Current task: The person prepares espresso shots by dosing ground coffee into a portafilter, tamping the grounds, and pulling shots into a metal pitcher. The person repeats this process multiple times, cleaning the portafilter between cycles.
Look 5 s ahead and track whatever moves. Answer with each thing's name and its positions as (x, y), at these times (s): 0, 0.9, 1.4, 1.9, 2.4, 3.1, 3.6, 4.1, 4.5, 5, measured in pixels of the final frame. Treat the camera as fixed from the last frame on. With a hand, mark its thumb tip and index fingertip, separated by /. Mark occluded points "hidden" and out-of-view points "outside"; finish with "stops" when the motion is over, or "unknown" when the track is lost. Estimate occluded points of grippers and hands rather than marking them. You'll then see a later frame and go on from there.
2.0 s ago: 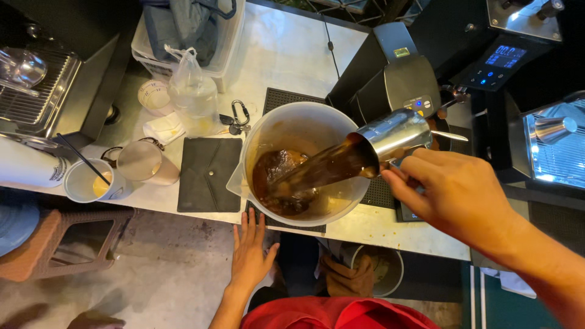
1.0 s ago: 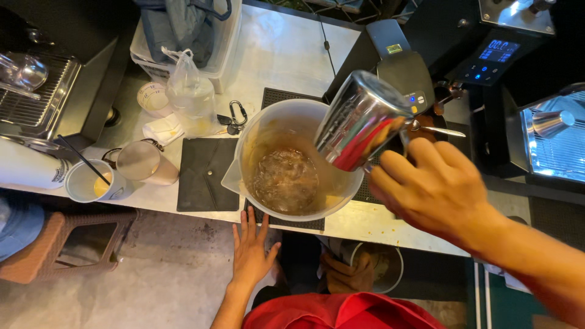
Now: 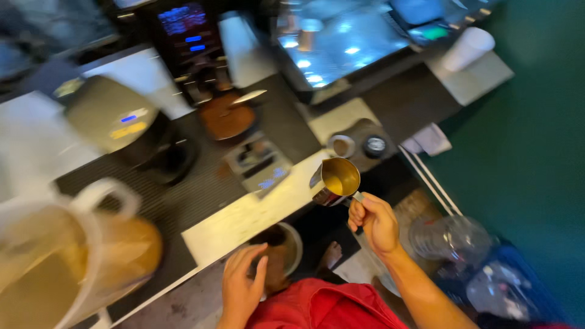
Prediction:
small steel pitcher: (335, 181) (510, 88) (481, 0) outside stops
black scale with green display: (419, 16) (419, 16) (419, 16) (419, 16) (438, 10) outside stops
left hand: (263, 259)/(267, 249) (447, 108)/(447, 104) (430, 66)/(422, 59) (420, 51)/(394, 42) (436, 40)/(414, 31) (450, 40)/(421, 31) (423, 101)/(406, 84) (424, 99)/(407, 85) (423, 101)/(406, 85) (417, 106)/(406, 87)
right hand: (363, 200)/(363, 217) (525, 113)/(518, 127) (506, 12)/(507, 28) outside/(436, 5) (463, 12)/(451, 5) outside (436, 99)/(426, 79) (436, 98)/(426, 80) (477, 70)/(459, 70) outside

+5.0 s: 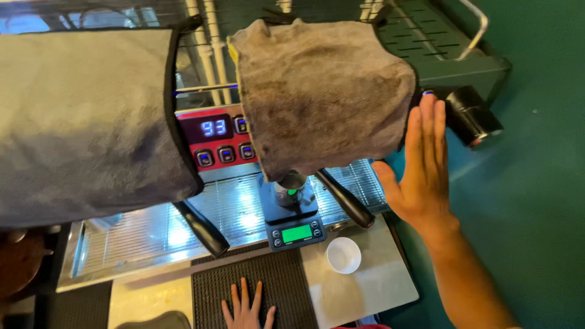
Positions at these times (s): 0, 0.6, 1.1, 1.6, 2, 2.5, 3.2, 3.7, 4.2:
black-handled portafilter: (204, 223) (208, 219) (146, 236) (111, 235) (133, 250) outside outside outside outside
left hand: (277, 304)/(260, 280) (256, 317)/(253, 298) (114, 304)/(95, 281) (123, 318)/(111, 285) outside outside outside outside outside
right hand: (376, 162)/(416, 111) (228, 222)/(215, 217) (157, 213)/(155, 210) (122, 223)/(132, 220) (134, 250)/(137, 238) outside outside outside outside

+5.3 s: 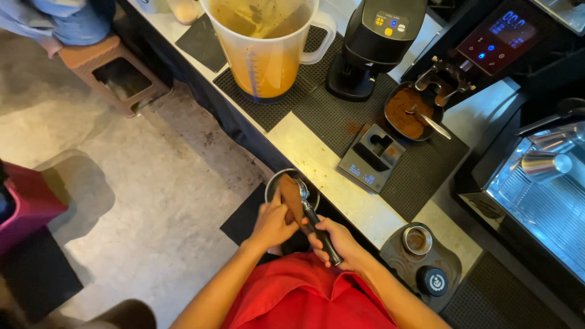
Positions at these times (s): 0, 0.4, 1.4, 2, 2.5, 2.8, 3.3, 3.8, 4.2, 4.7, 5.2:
black-handled portafilter: (311, 215) (295, 206) (467, 299) (462, 273) (404, 148) (388, 146) stops
brown cleaning cloth: (291, 196) (253, 202) (279, 198) stops
metal dosing ring: (417, 239) (417, 239) (425, 242) (465, 258) (395, 138) (379, 138) stops
metal spoon: (430, 122) (430, 122) (430, 122) (430, 122) (430, 122) (430, 122) (430, 122) (432, 114) (440, 108) (427, 127) (443, 118)
left hand: (294, 221)/(292, 217) (237, 187)/(235, 197) (423, 253)/(444, 238) (466, 293)/(491, 252) (360, 158)/(375, 114) (356, 157)/(375, 120) (339, 131)/(339, 108) (341, 128)/(337, 116) stops
right hand: (317, 225)/(303, 220) (309, 233)/(304, 212) (465, 327)/(461, 319) (458, 292)/(462, 280) (409, 165)/(420, 159) (395, 160)/(402, 155) (378, 192)/(386, 179) (442, 118)/(445, 119) (440, 125)/(438, 116) (445, 132)/(439, 127) (472, 124)/(464, 118)

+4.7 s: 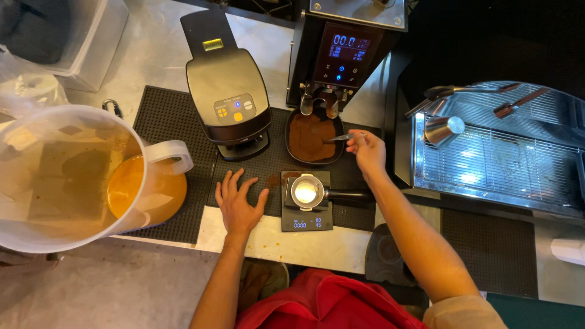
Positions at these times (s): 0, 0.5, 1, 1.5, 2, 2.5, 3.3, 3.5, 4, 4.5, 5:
metal spoon: (340, 138) (350, 138) (331, 198) (341, 142) (349, 165) (364, 154) (343, 142) (351, 159) (338, 184) (353, 157) (324, 145)
right hand: (358, 135)/(351, 132) (376, 131)/(366, 128) (348, 215)/(338, 208) (358, 139)/(350, 136) (382, 159)/(371, 154) (400, 161)/(390, 154) (372, 141)/(363, 135) (388, 158)/(380, 155) (367, 182)/(358, 180) (390, 157)/(383, 151) (353, 152)/(386, 122)

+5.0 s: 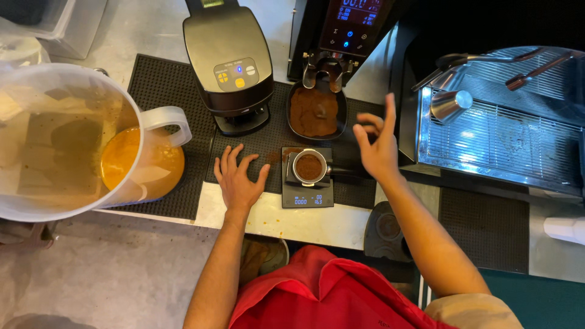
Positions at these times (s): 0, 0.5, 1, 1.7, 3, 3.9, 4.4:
black-handled portafilter: (324, 169) (342, 173) (392, 272) (399, 276) (408, 283) (411, 288) (398, 278)
metal dosing ring: (309, 166) (329, 164) (383, 255) (394, 240) (392, 234) stops
round black tamper with white logo: (418, 245) (418, 245) (418, 245) (418, 245) (406, 270) (401, 263) (432, 245)
left hand: (269, 165)/(256, 159) (267, 165)/(258, 160) (395, 277)/(395, 254) (402, 262)/(402, 224) (402, 287)/(415, 258) (404, 284)/(410, 266) (432, 265)/(449, 244)
right hand: (359, 129)/(394, 97) (357, 170)/(363, 198) (385, 295)/(380, 307) (388, 293)/(383, 308) (398, 296)/(395, 313) (400, 297)/(399, 316) (393, 291)/(387, 300)

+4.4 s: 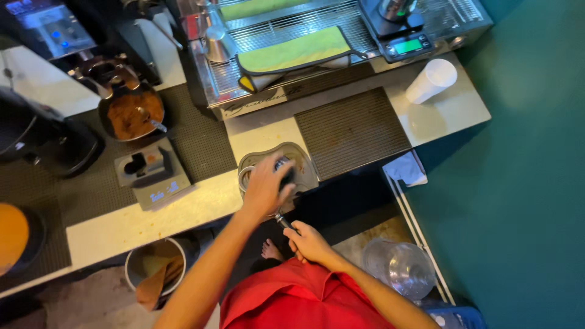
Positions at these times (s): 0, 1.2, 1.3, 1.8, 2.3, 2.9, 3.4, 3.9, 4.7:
black-handled portafilter: (278, 216) (354, 140) (355, 139) (360, 129) (355, 133) (356, 133) (357, 134) (366, 129) (372, 122)
left hand: (292, 188)/(294, 162) (365, 155)/(370, 160) (366, 153)/(370, 159) (372, 143)/(378, 154) (367, 146)/(369, 149) (369, 146)/(370, 149) (368, 147)/(363, 148) (362, 144)/(352, 136) (363, 135)/(355, 125)
right hand: (285, 230)/(287, 240) (507, 27)/(509, 13) outside outside outside outside (544, 18)/(532, 7) (425, 110)/(421, 109) (396, 49)/(394, 47)

